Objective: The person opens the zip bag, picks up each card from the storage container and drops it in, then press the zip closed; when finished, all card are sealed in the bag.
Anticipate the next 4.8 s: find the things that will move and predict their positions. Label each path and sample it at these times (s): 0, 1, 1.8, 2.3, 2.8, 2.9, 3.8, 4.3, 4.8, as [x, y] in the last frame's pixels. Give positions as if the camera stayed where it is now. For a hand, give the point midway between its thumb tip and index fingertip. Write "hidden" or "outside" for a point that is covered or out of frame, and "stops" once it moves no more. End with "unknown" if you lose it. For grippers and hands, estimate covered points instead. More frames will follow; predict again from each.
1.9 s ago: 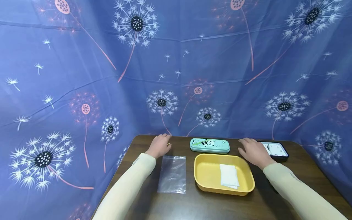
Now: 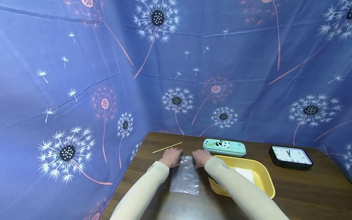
clear plastic zip bag: [185, 175] [185, 172] [195, 142] [193, 151] [192, 154] [192, 155] [197, 153] stops
left hand: [184, 159] [184, 154] [191, 134] [188, 145] [188, 145] [187, 146] [200, 155] stops
right hand: [200, 165] [202, 158] [207, 138] [206, 152] [203, 163] [203, 163] [205, 166] [206, 165] [203, 167]

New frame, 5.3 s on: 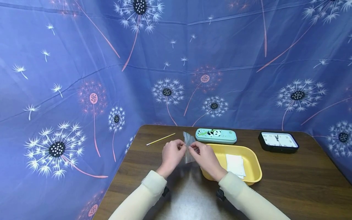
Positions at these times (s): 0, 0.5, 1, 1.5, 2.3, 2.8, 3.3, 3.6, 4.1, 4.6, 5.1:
left hand: [189, 147] [193, 149] [194, 150] [193, 151] [182, 151] [184, 145] [190, 142] [187, 140] [180, 145] [175, 154] [176, 154]
right hand: [192, 149] [192, 148] [194, 149] [195, 150] [204, 150] [202, 150] [199, 150] [200, 150] stops

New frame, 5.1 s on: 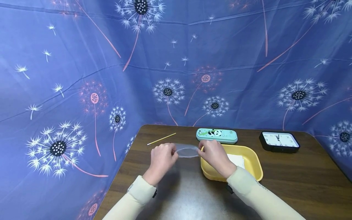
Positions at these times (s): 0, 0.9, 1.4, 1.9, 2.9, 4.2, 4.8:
left hand: [177, 154] [187, 152] stops
right hand: [202, 151] [204, 152] [205, 153] [222, 146] [238, 163] [237, 166] [239, 158]

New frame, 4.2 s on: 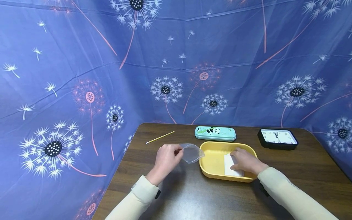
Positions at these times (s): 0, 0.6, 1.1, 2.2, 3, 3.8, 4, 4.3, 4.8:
thin white card: [233, 164] [234, 161] [235, 161] [224, 148] [197, 149] [192, 149] stops
right hand: [235, 164] [238, 156] [240, 156] [233, 150] [212, 152] [200, 154] [199, 154] [197, 153] [196, 153]

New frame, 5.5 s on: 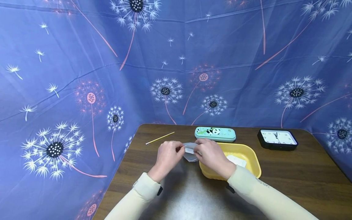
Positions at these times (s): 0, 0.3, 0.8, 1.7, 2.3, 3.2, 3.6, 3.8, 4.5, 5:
thin white card: [238, 162] [238, 162] [238, 162] [238, 162] [234, 164] [236, 159] [236, 160] [235, 161] [223, 146] [206, 146]
right hand: [199, 154] [204, 155] [217, 151] [239, 159] [238, 166] [239, 156] [240, 157] [240, 158] [228, 146] [213, 150]

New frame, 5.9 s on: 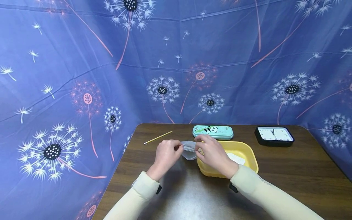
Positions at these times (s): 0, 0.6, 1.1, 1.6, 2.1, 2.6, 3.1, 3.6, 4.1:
right hand: [200, 152] [194, 151] [195, 151] [197, 152] [206, 149] [228, 150] [237, 158] [237, 168] [237, 166]

